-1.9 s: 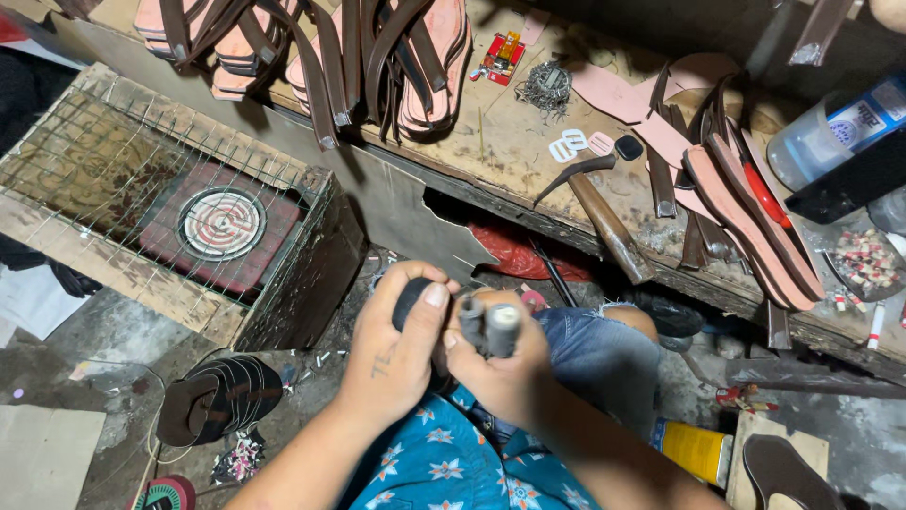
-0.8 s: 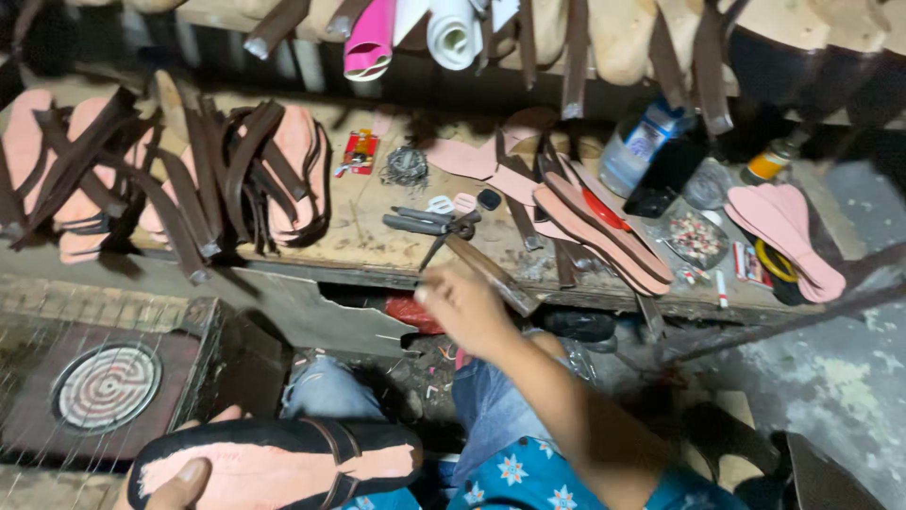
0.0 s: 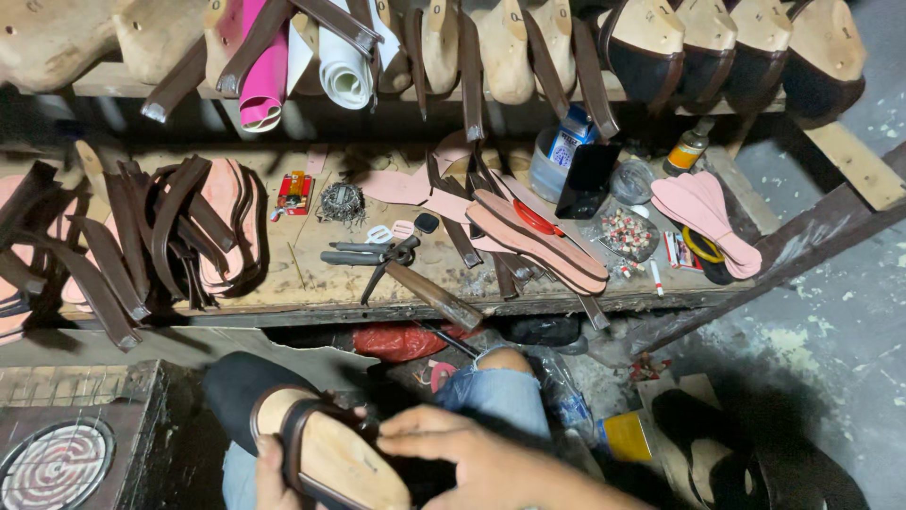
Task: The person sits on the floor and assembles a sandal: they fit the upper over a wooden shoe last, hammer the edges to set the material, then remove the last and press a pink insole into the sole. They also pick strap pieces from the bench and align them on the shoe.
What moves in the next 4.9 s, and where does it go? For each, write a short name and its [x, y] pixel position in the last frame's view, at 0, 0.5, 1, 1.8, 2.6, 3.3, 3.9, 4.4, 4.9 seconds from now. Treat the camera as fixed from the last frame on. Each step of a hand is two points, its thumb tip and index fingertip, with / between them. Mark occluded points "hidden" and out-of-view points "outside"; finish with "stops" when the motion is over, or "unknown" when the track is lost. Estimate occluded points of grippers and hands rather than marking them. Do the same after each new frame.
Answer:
black shoe on a wooden last: [304, 436] [255, 470] [270, 473] [276, 475] stops
bunch of brown straps: [571, 74] [567, 62] [558, 56] [491, 91] [506, 173] [350, 218] [438, 179] [441, 189] [431, 201]
left hand: [256, 438]/[325, 401] [211, 466]/[285, 440] [231, 456]/[300, 432] [238, 461]/[302, 436] stops
right hand: outside/[382, 430] [585, 94]/[590, 108] [558, 93]/[572, 83] [488, 105]/[499, 99] [521, 200]/[525, 185] [352, 250]/[353, 239] [460, 205]/[460, 197] [467, 239]/[464, 218] [456, 269]/[468, 253]

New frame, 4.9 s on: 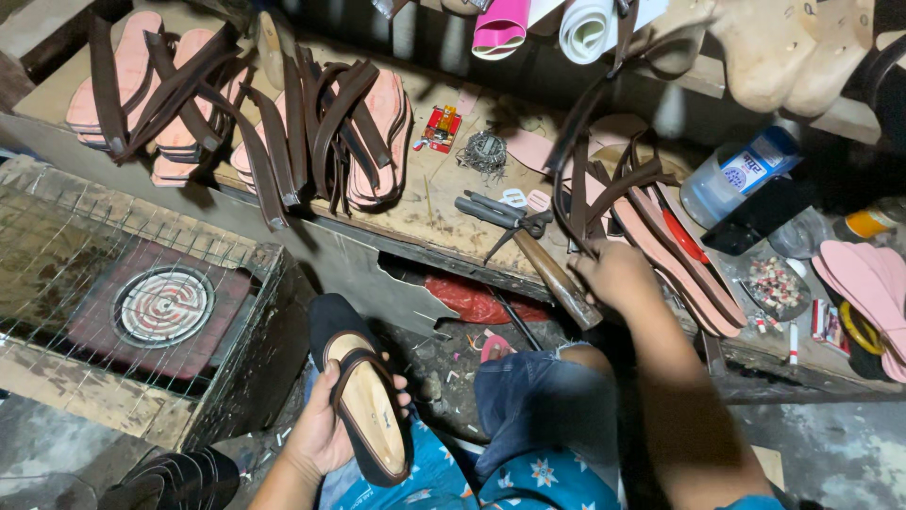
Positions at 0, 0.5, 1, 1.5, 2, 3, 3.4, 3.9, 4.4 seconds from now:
black shoe on a wooden last: [360, 390] [359, 391] [358, 392] [363, 390] [366, 389] [389, 352] [440, 350] [344, 384] [333, 366]
bunch of brown straps: [578, 181] [579, 175] [567, 204] [522, 154] [518, 148] [582, 207] stops
wooden shoe last: [828, 60] [828, 60] [828, 60] [828, 60] [828, 60] [828, 60] [828, 60] [828, 60] [808, 47]
left hand: [329, 360]/[386, 358] [329, 361]/[385, 358] [328, 364]/[385, 360] [336, 369]/[391, 365] [338, 367]/[394, 363] [342, 316]/[420, 324] [421, 343]/[459, 341] [322, 363]/[361, 367] [328, 347]/[362, 351]
right hand: [574, 259]/[588, 247] [598, 208]/[607, 203] [583, 202]/[594, 191] [516, 166]/[529, 164] [517, 164]/[531, 162] [528, 397]/[527, 346] [475, 446]/[473, 370] [785, 124]/[836, 93] [791, 56]/[810, 45]

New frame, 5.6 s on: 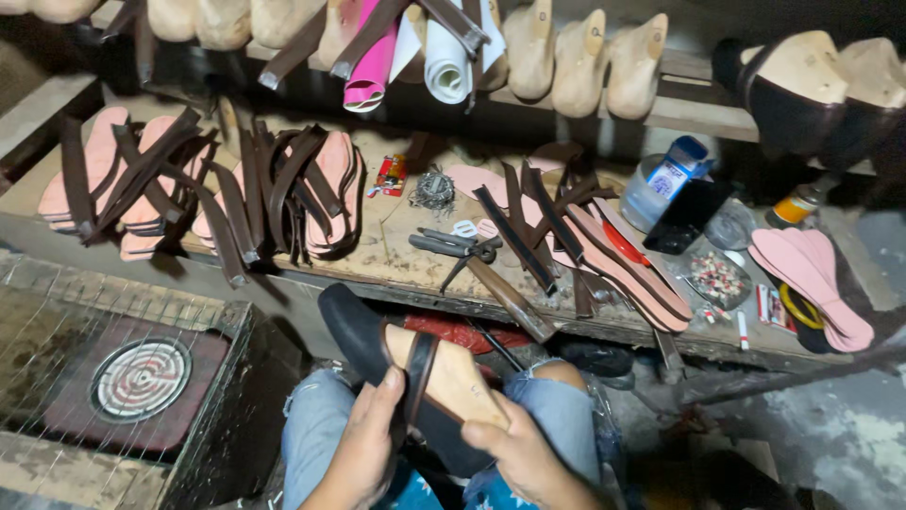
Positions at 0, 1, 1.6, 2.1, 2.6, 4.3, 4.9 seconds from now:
black shoe on a wooden last: [415, 377] [718, 80] [706, 86] [706, 86] [706, 86] hidden hidden
wooden shoe last: [64, 7] [64, 7] [64, 7] hidden hidden outside [430, 439]
left hand: [392, 372]/[419, 372] [351, 411]/[349, 403] [358, 416]/[358, 409] unknown
right hand: [470, 427]/[448, 384] [722, 63]/[744, 68] [535, 368]/[534, 370] [497, 391]/[504, 386] [496, 394]/[505, 393] [476, 396]/[477, 380] [499, 417]/[495, 389]

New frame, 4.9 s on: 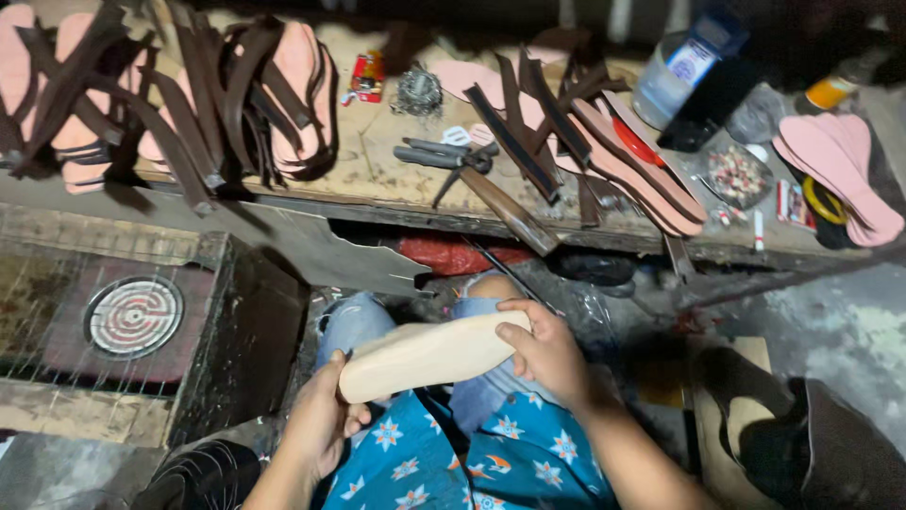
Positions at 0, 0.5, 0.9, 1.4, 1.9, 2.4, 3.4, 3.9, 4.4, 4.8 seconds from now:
wooden shoe last: [432, 356] [429, 346] [431, 348] [438, 351] [439, 354] [427, 335] [414, 340] [390, 360] [404, 366] [404, 366]
pink and brown insole: [637, 167] [637, 167] [626, 166] [650, 145] [640, 214] [546, 343] [457, 322] [433, 355] [408, 367] [380, 374]
left hand: [338, 351]/[358, 359] [357, 361]/[359, 347] [360, 370]/[357, 352] [374, 383]/[361, 353] [393, 394]/[365, 347] [396, 361]/[379, 310] [397, 369]/[381, 312] [373, 395]/[370, 347] [387, 375]/[396, 363] [396, 389]/[400, 376]
right hand: [501, 331]/[496, 303] [636, 241]/[649, 228] [693, 205]/[702, 195] [718, 182]/[726, 170] [766, 228]/[743, 228] [571, 321]/[526, 297] [433, 369]/[408, 313] [432, 393]/[404, 334] [403, 387]/[397, 361] [376, 370]/[393, 367]

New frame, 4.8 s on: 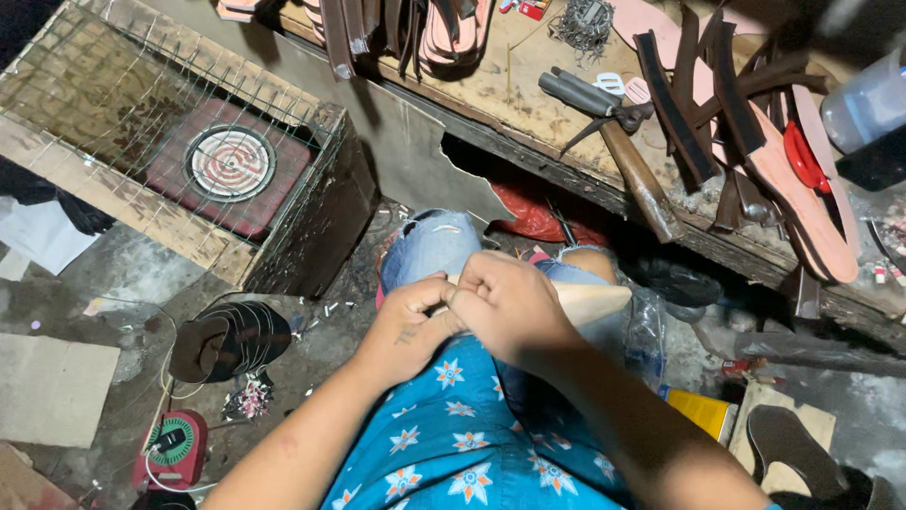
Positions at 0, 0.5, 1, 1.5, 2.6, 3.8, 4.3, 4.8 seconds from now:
wooden shoe last: [559, 302] [559, 302] [559, 302] [536, 295] [530, 283] [490, 270] [491, 270] [500, 270]
pink and brown insole: [456, 302] [526, 318] [543, 355] [532, 284] [538, 284] [477, 297] [477, 296] [493, 283]
left hand: [469, 321]/[474, 311] [512, 335]/[508, 316] [538, 359]/[535, 334] [506, 333]/[492, 259] [464, 313]/[461, 245] [393, 297]/[399, 263] [391, 296]/[400, 265] [407, 281]/[414, 259]
right hand: [457, 297]/[472, 300] [536, 321]/[530, 296] [566, 344]/[560, 326] [561, 338]/[520, 296] [500, 322]/[501, 259] [571, 315]/[584, 299] [572, 312]/[584, 304] [598, 292]/[614, 280]

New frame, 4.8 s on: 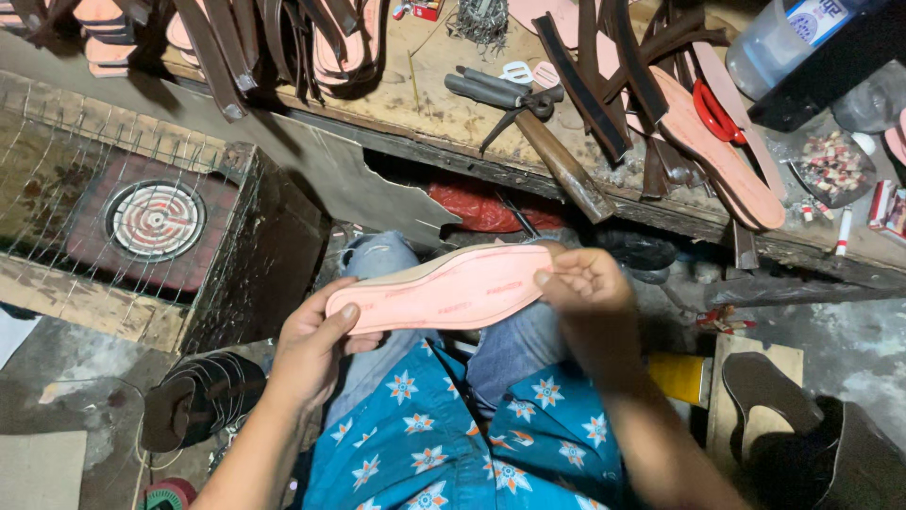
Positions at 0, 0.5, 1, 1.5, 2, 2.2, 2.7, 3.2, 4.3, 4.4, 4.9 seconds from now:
wooden shoe last: [439, 280] [468, 291] [467, 285] [466, 286] [467, 287] [467, 290] [468, 286] stops
pink and brown insole: [440, 292] [470, 286] [476, 279] [476, 285] [473, 287] [471, 289] [473, 292] [476, 294] stops
left hand: [353, 308]/[359, 282] [411, 276]/[413, 265] [415, 312]/[406, 258] [419, 325]/[412, 265] [418, 327]/[413, 273] [416, 327]/[412, 273] [417, 330]/[413, 276] [420, 331]/[419, 281] [423, 328]/[420, 276] stops
right hand: [545, 281]/[558, 265] [522, 300]/[531, 257] [451, 317]/[447, 265] [450, 326]/[448, 273] [447, 328]/[445, 271] [447, 342]/[446, 260] [517, 163]/[524, 145] [522, 81]/[525, 75] [508, 107]/[500, 100] [494, 164]/[485, 157] [492, 92]/[501, 79]

